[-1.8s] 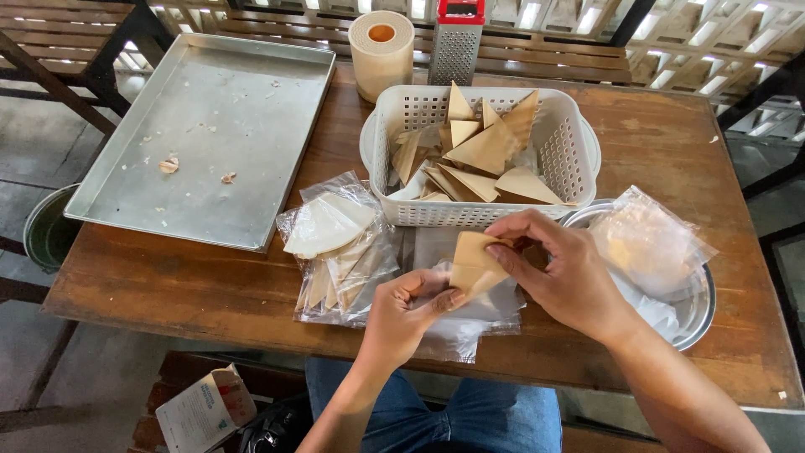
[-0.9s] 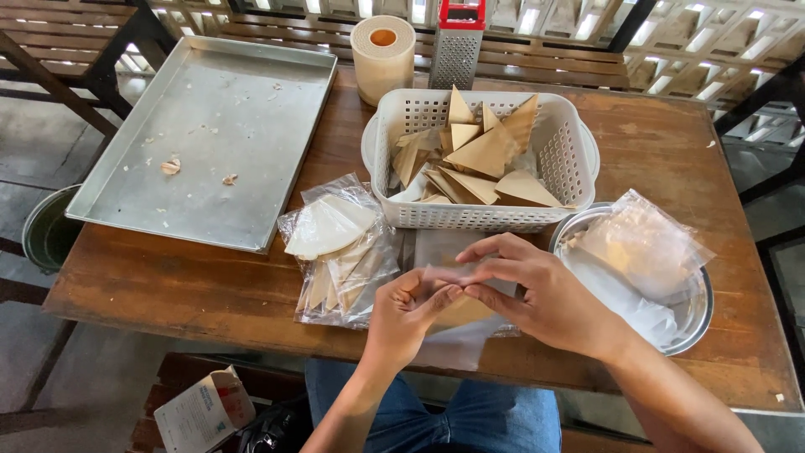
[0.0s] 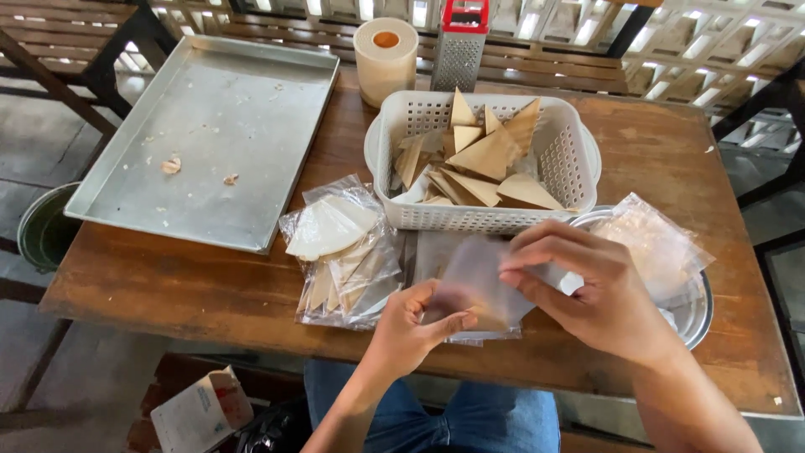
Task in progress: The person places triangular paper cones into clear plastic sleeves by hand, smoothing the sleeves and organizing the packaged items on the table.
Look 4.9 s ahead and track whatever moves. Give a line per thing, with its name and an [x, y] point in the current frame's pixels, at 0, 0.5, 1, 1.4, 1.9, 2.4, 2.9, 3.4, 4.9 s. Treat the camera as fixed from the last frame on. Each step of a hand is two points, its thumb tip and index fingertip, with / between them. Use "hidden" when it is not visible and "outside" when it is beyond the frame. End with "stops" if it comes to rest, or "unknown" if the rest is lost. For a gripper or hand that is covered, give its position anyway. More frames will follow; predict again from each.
brown triangular paper cone: [470, 315] [488, 318] [476, 308] [470, 309] [484, 299] [480, 299] [467, 324] [468, 337] [469, 350]
clear plastic sleeve: [470, 289] [497, 292] [486, 277] [481, 277] [503, 263] [485, 263] [467, 296] [473, 322] [483, 324]
left hand: [475, 316]/[473, 302] [481, 335]/[485, 328] [471, 331]/[478, 312] [469, 331]/[474, 300] [460, 317]/[469, 321] [447, 321]/[463, 324] [435, 345]/[448, 349] [452, 345]/[463, 344] [450, 353]/[449, 361]
right hand: [506, 277]/[509, 269] [526, 266]/[524, 251] [511, 296]/[516, 301] [497, 308]/[498, 316] [515, 301]/[518, 306] [512, 304]/[514, 320] [498, 309]/[497, 311] [499, 306]/[493, 306] [557, 270]/[571, 248]

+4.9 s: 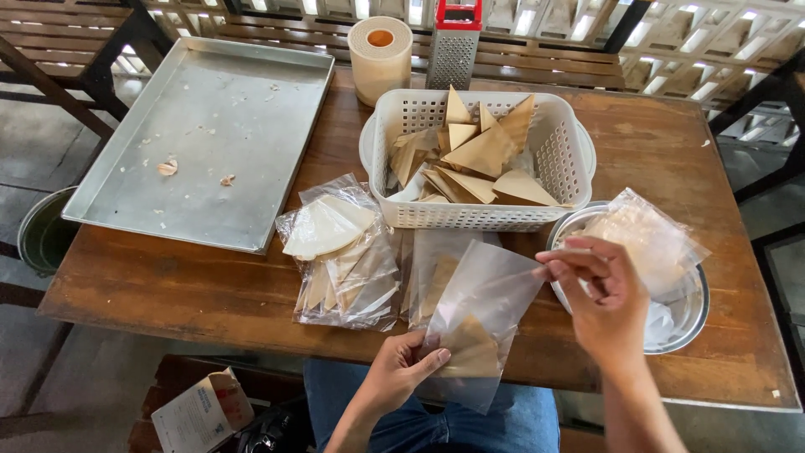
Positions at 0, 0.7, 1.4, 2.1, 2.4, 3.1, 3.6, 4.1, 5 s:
brown triangular paper cone: [467, 349] [457, 330] [467, 305] [463, 283] [465, 272] stops
clear plastic sleeve: [481, 322] [453, 308] [467, 290] [466, 272] [472, 267] stops
clear plastic sleeve: hidden hidden hidden hidden hidden [602, 293] [622, 285] [602, 286] [474, 330]
left hand: [448, 351]/[447, 360] [442, 329]/[448, 318] [453, 303]/[459, 297] [440, 292]/[430, 279] [423, 310]/[406, 290] [478, 338]/[474, 298] [479, 338]/[474, 298] [488, 339]/[482, 299] [465, 300]/[467, 294]
right hand: [553, 268]/[567, 246] [511, 241]/[502, 229] [496, 211]/[490, 200] [503, 240]/[492, 221] [555, 297]/[554, 244] [586, 297]/[592, 303] [632, 243]/[631, 244] [589, 254]/[585, 251] [488, 276]/[490, 282]

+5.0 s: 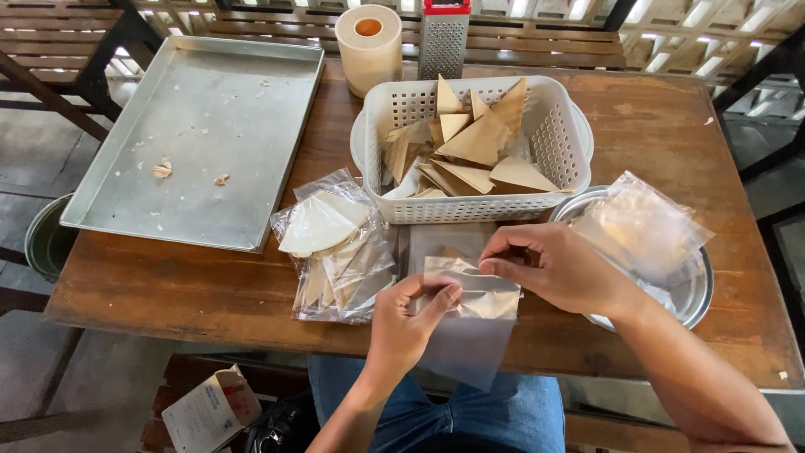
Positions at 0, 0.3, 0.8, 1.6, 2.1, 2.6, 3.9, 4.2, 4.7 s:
clear plastic sleeve: [468, 322] [472, 321] [468, 315] [469, 311] [468, 309] [468, 311] [468, 304] [461, 302] [463, 299]
brown triangular paper cone: hidden hidden hidden hidden [488, 135] [515, 148] [473, 243] [458, 268] [457, 272]
left hand: [458, 292]/[461, 286] [457, 292]/[464, 289] [458, 294]/[464, 295] [450, 292]/[459, 291] [449, 289]/[458, 294] [447, 287]/[456, 290] [447, 298]/[456, 292] [437, 290]/[451, 283] [453, 299]/[451, 280]
right hand: [481, 267]/[484, 273] [482, 267]/[490, 276] [483, 277]/[482, 276] [491, 162]/[482, 138] [490, 156]/[477, 136] [538, 133]/[516, 136] [496, 231]/[502, 233] [480, 240]/[475, 253] [479, 252]/[476, 249]

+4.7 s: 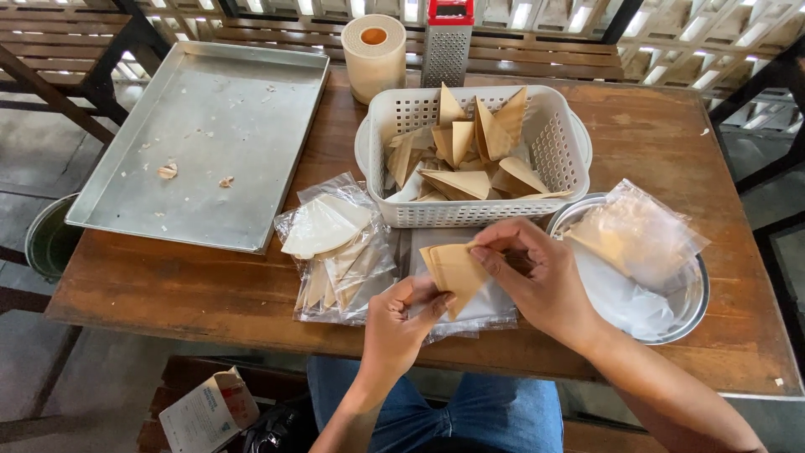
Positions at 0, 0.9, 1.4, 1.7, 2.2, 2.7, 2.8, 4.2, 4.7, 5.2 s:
clear plastic sleeve: [463, 299] [449, 283] [487, 266] [499, 257] [499, 254] [485, 270] [485, 278] [453, 273] [450, 309] [461, 309]
brown triangular paper cone: [458, 273] [444, 286] [481, 281] [486, 293] [483, 284] [478, 302] [476, 307] [453, 300] [451, 304] [463, 303]
left hand: [453, 300]/[452, 282] [454, 305]/[446, 285] [461, 314]/[452, 289] [462, 316]/[455, 291] [460, 315]/[452, 289] [451, 303]/[457, 298] [449, 303]/[456, 295] [434, 293]/[434, 306] [438, 291]/[442, 284] [450, 294]/[452, 290]
right hand: [479, 253]/[476, 250] [475, 274]/[467, 273] [523, 250]/[516, 241] [544, 239]/[541, 234] [557, 219]/[552, 215] [534, 231]/[524, 224] [530, 234]/[524, 227] [503, 246]/[506, 247] [606, 243]/[618, 211] [598, 254]/[603, 235]

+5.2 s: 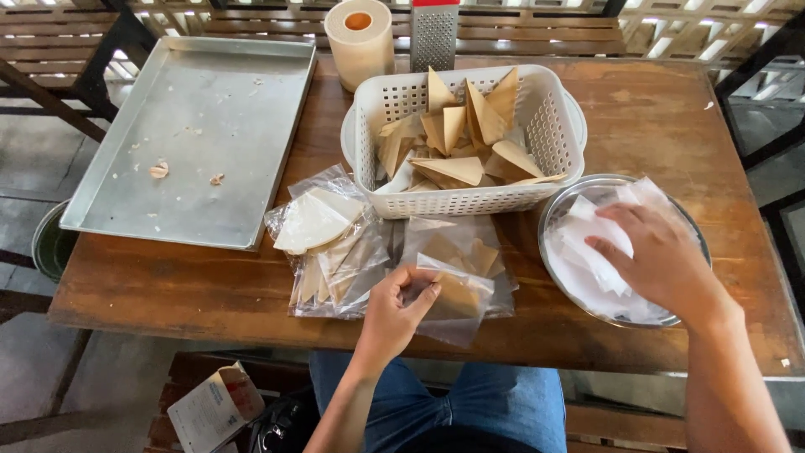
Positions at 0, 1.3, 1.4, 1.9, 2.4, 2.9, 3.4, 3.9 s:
white perforated plastic basket: [463, 143] [474, 132] stops
clear plastic sleeve: [450, 299] [462, 288] [462, 288] [461, 293] [485, 297] [472, 294] [483, 299] [486, 302]
brown triangular paper cone: [453, 293] [459, 293] [459, 293] [464, 304] [484, 310] [465, 306] [478, 318] [482, 320]
left hand: [438, 285]/[441, 281] [455, 259]/[466, 236] [454, 255]/[462, 230] [481, 268]/[485, 242] [471, 275]/[492, 241] [448, 247]/[434, 220] [445, 255]/[417, 231] [441, 256]/[430, 232]
right hand: [592, 238]/[597, 217] [501, 178]/[499, 172] [501, 177]/[499, 171] [502, 178]/[502, 171] stops

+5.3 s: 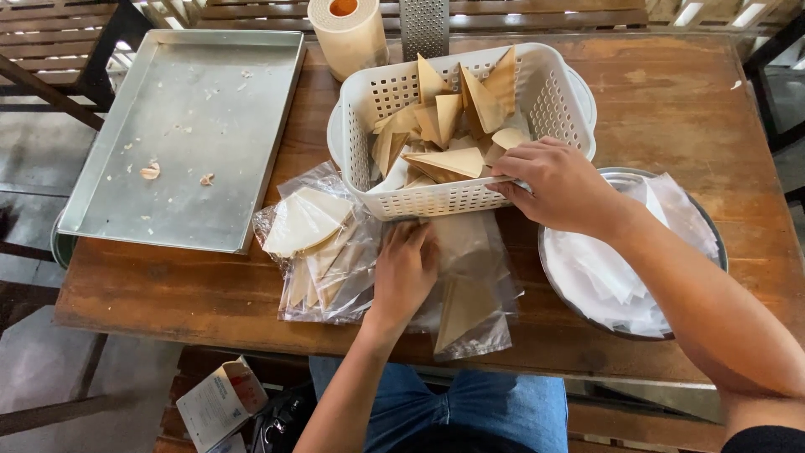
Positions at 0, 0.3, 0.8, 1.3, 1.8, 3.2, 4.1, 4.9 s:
clear plastic sleeve: [470, 294] [472, 291] [470, 285] [463, 277] [462, 274] [454, 273] stops
brown triangular paper cone: [463, 310] [466, 307] [469, 301] [458, 288] [460, 289] [457, 279] stops
left hand: [431, 241]/[431, 230] [438, 253]/[428, 222] [445, 256]/[422, 227] [440, 249]/[411, 242] [447, 279]/[425, 234] [481, 316]/[453, 248] [469, 332]/[446, 273] [469, 339]/[448, 283]
right hand: [495, 183]/[498, 181] [496, 184]/[498, 182] [497, 183]/[500, 180] [497, 181]/[500, 179] [498, 182]/[502, 180] [488, 202]/[486, 194] [599, 266]/[607, 227] [611, 250]/[623, 226]

